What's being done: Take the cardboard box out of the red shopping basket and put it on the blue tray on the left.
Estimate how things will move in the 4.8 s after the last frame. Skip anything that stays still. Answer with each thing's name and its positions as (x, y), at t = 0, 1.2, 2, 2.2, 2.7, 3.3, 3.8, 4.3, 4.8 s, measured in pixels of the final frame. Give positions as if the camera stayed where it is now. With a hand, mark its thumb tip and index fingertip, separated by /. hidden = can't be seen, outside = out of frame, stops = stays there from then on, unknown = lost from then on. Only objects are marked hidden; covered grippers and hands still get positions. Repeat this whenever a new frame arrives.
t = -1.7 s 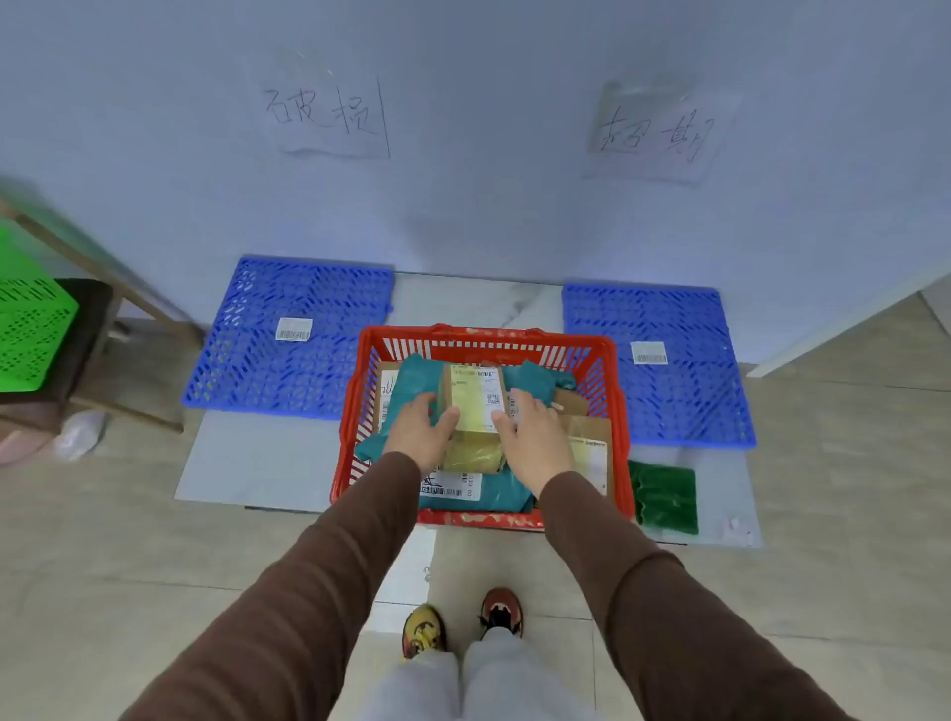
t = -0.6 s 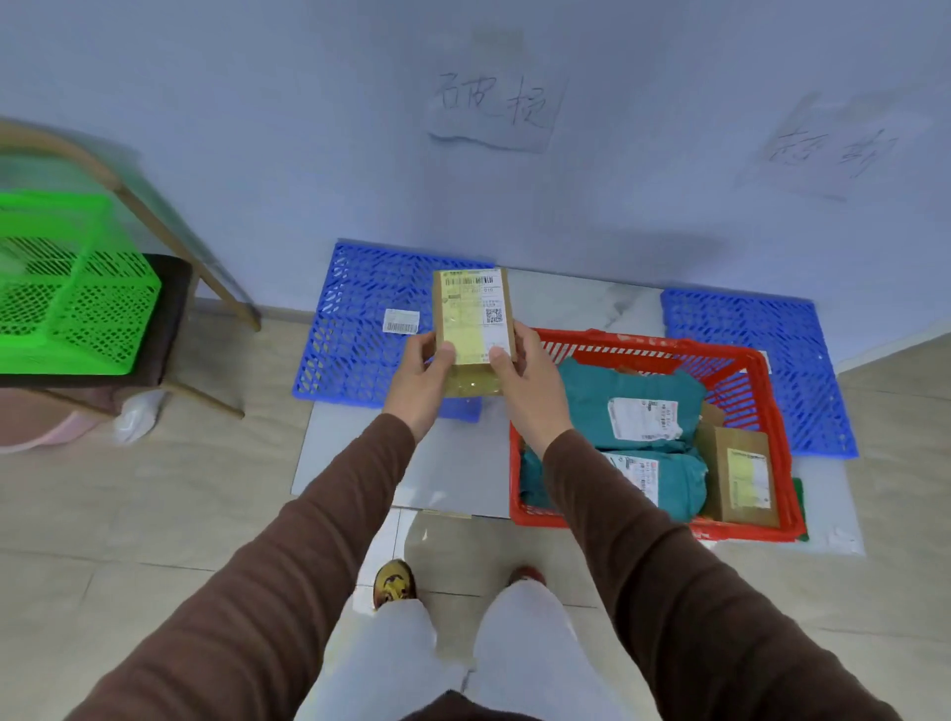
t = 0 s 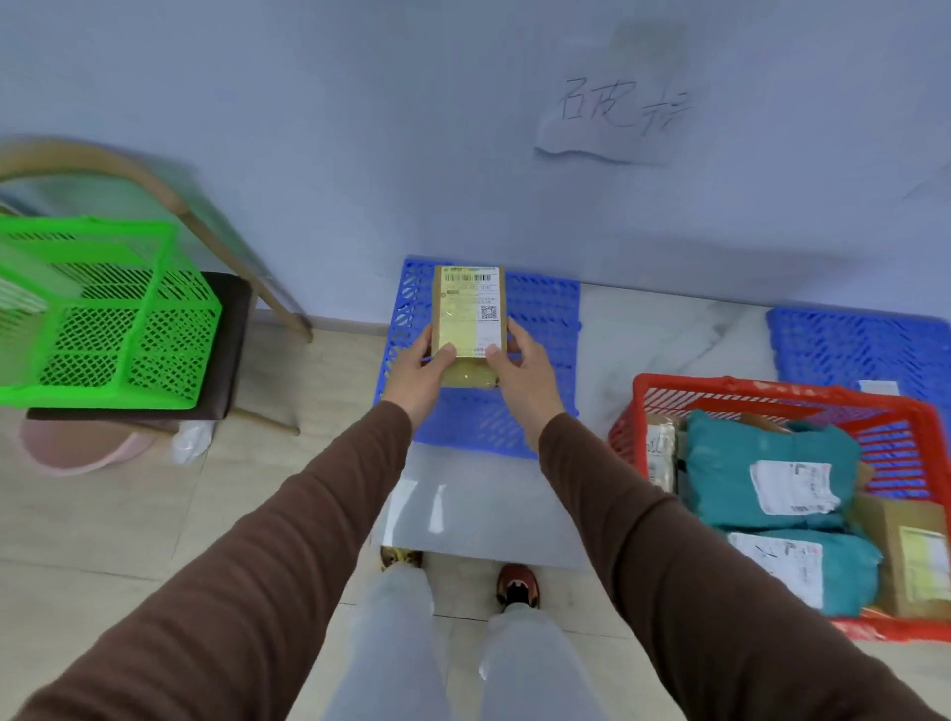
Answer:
small cardboard box with large yellow label: (470, 321) (423, 282) (414, 281) stops
teal mailer with printed label: (770, 473) (770, 473) (770, 473) (770, 473) (732, 462) (730, 447) (861, 370) outside (849, 347)
left hand: (455, 350)/(459, 326) (402, 293)/(385, 279) (576, 387)/(565, 365) (668, 454)/(655, 428) (733, 482)/(709, 454) (779, 471)/(745, 455) (908, 433)/(861, 415) outside (862, 361)/(843, 354)
right hand: (491, 345)/(493, 316) (435, 303)/(451, 293) (621, 390)/(635, 364) (732, 456)/(735, 423) (848, 517)/(850, 493) (849, 518)/(849, 501) outside/(943, 414) outside (904, 358)/(892, 350)

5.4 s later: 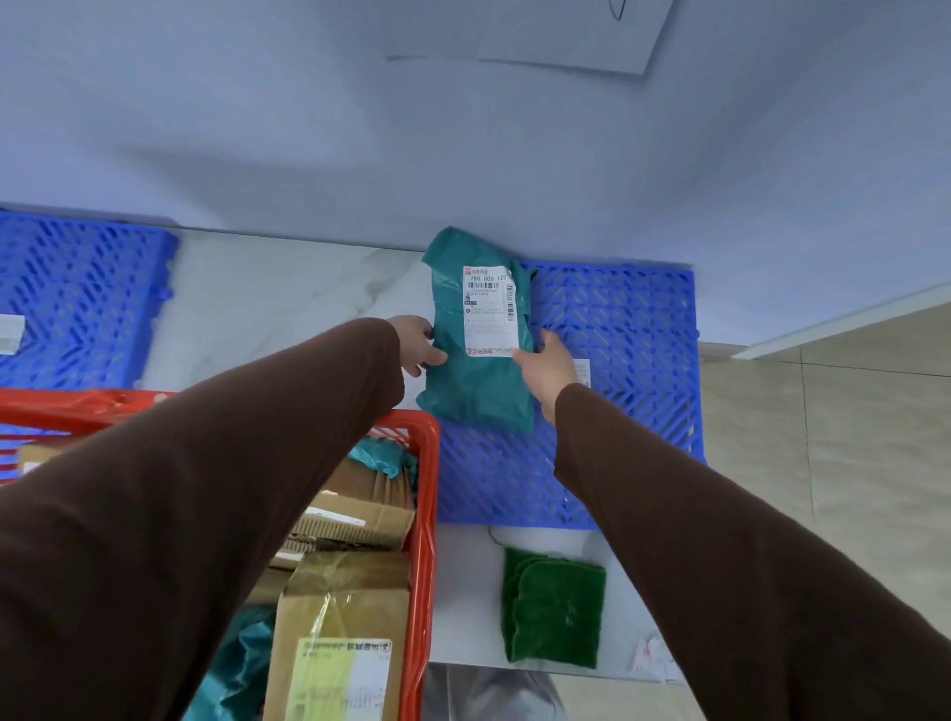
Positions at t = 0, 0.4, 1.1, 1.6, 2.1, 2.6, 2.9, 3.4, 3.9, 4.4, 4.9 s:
teal mailer with handwritten label: (232, 669) (232, 669) (232, 669) (161, 647) (99, 616) (407, 450) (630, 354) (607, 329) (566, 312) stops
left hand: (445, 355)/(430, 336) (425, 332)/(412, 303) (57, 677)/(96, 606) outside outside (226, 486)/(212, 408) (659, 389)/(511, 280) (623, 370)/(592, 356) (555, 367)/(552, 379) (576, 381)/(570, 398) (513, 492)/(532, 507)
right hand: (518, 349)/(546, 329) (494, 341)/(510, 311) (238, 631)/(284, 568) outside/(235, 629) outside/(230, 627) (528, 578)/(535, 528) (719, 444)/(721, 439) (663, 388)/(667, 388) (583, 372)/(585, 357) (606, 383)/(630, 364) (534, 504)/(551, 447)

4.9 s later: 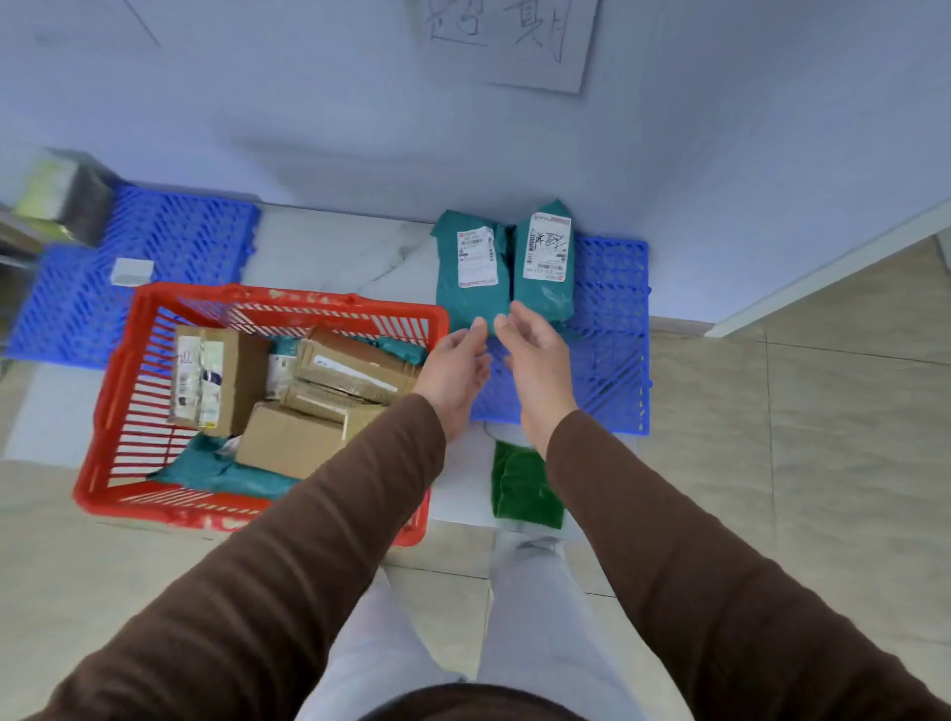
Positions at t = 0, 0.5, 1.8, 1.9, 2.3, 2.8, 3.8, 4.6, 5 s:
taped cardboard box with square yellow label: (364, 422) (364, 422) (376, 456) (376, 455) (368, 446) (346, 451) outside (63, 199) (98, 206)
left hand: (485, 321)/(497, 334) (302, 410)/(318, 404) (380, 454)/(366, 441) (377, 452)/(358, 437) (353, 421)/(348, 396) (329, 439)/(320, 401) outside (31, 225)/(46, 217) (77, 230)/(88, 248)
right hand: (496, 324)/(510, 307) (367, 441)/(399, 421) (374, 468)/(410, 439) (369, 468)/(406, 440) (366, 454)/(401, 427) (357, 469)/(362, 438) outside (57, 210)/(73, 206) (97, 213)/(109, 211)

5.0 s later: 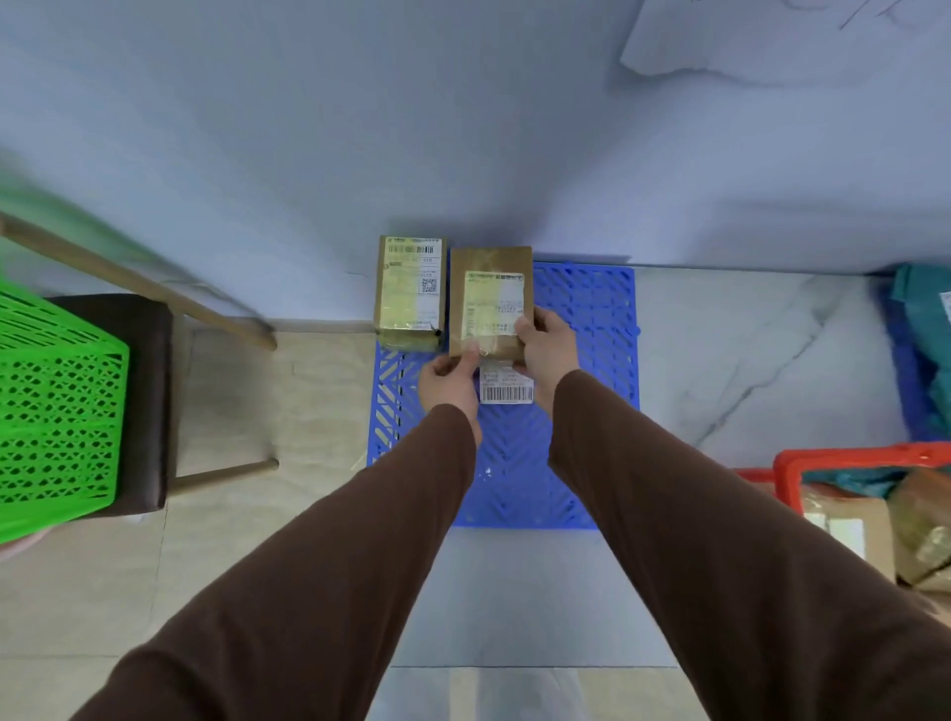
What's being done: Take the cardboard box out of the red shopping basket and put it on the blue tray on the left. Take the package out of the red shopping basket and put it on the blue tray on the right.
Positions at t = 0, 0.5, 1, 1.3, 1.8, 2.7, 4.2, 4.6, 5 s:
cardboard box with split taped seam: (924, 528) (924, 528) (924, 528) (924, 528) (924, 528) (950, 536) (521, 459) (449, 400) (452, 389)
left hand: (477, 344)/(464, 360) (473, 335)/(462, 361) (627, 422)/(588, 403) (884, 578)/(845, 540) outside outside/(904, 488) (419, 458)/(409, 446) (370, 403)/(375, 388) (379, 391)/(380, 379)
right hand: (522, 321)/(518, 313) (529, 323)/(545, 306) (704, 450)/(714, 401) outside outside outside (633, 443)/(638, 442) (528, 406)/(529, 396) (525, 396)/(526, 382)

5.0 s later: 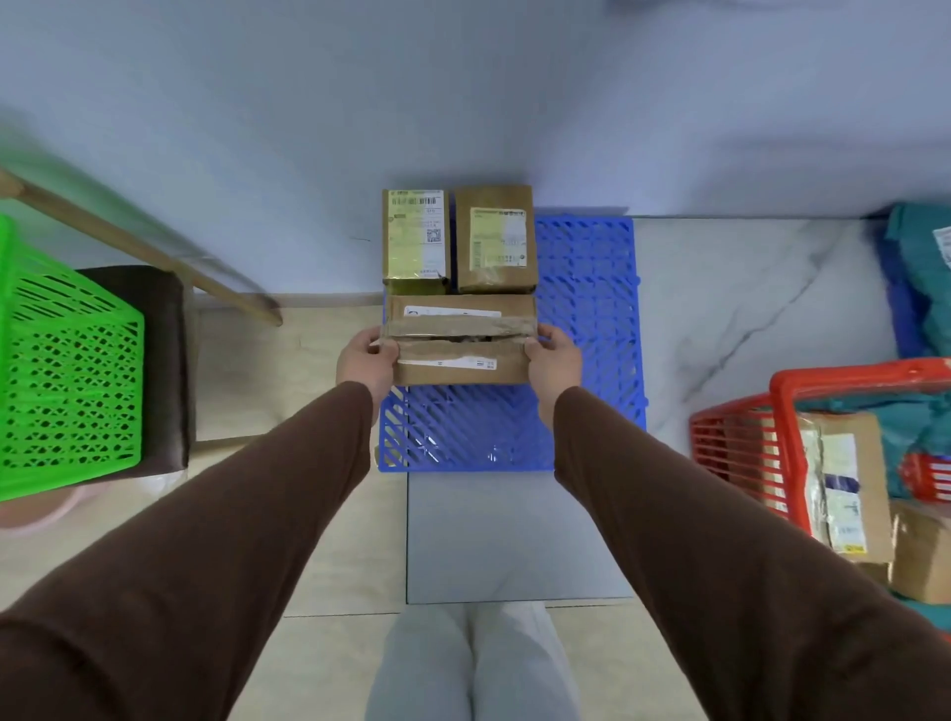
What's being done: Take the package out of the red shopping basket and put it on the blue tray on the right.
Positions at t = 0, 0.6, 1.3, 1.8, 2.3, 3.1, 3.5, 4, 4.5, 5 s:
long plain cardboard box: (923, 553) (923, 553) (923, 553) outside (893, 530) outside outside (617, 431) (485, 440) (475, 418)
left hand: (390, 342)/(390, 332) (476, 377)/(448, 347) outside outside/(943, 539) (916, 549)/(878, 506) outside/(947, 514) outside (499, 500)/(476, 459) (389, 470)/(381, 435) (386, 435)/(375, 409)
right hand: (531, 341)/(532, 330) (589, 385)/(605, 355) outside outside outside outside outside (799, 452)/(821, 420) (587, 460)/(589, 440) (567, 435)/(568, 413)

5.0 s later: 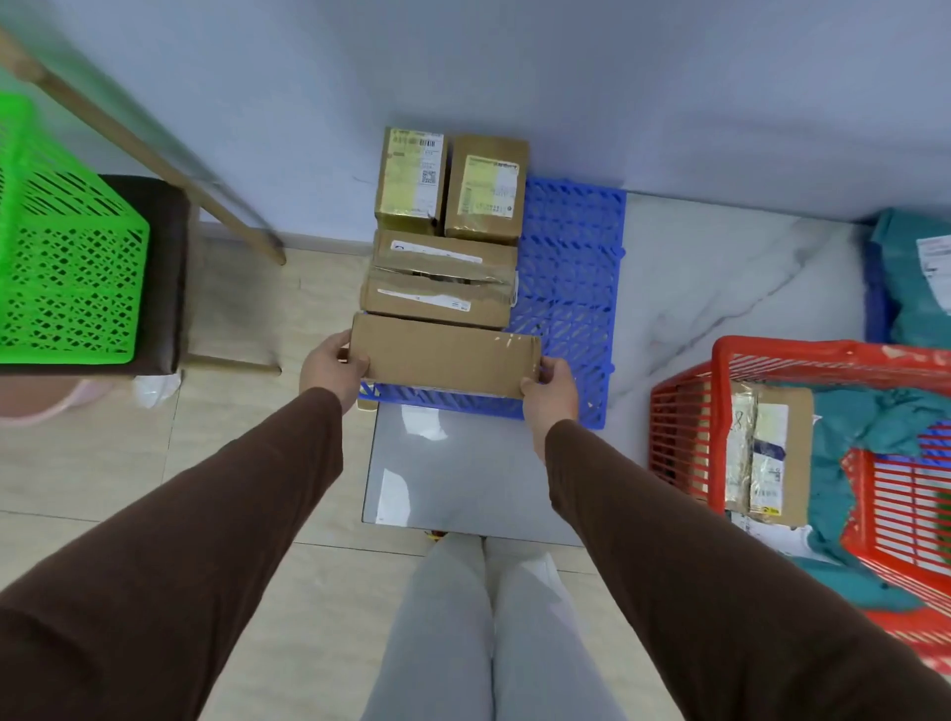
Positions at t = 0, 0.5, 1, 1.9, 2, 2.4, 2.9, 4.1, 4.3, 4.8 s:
cardboard box with handwritten barcode label: (770, 452) (770, 452) (770, 452) (778, 451) (795, 453) outside (821, 260) (578, 193) (579, 191) (641, 190)
left hand: (359, 359)/(353, 335) (463, 364)/(433, 326) (813, 477)/(784, 423) (777, 473)/(729, 428) (784, 475)/(744, 426) (945, 455)/(904, 405) (768, 292)/(725, 224) (552, 222)/(541, 199) (560, 220)/(546, 202) (716, 283)/(671, 245)
right hand: (528, 382)/(533, 364) (566, 384)/(586, 364) (865, 468)/(863, 445) (794, 453)/(795, 436) (820, 454)/(807, 432) outside (870, 271)/(830, 268) (603, 221)/(594, 210) (605, 223)/(618, 206) (778, 271)/(786, 244)

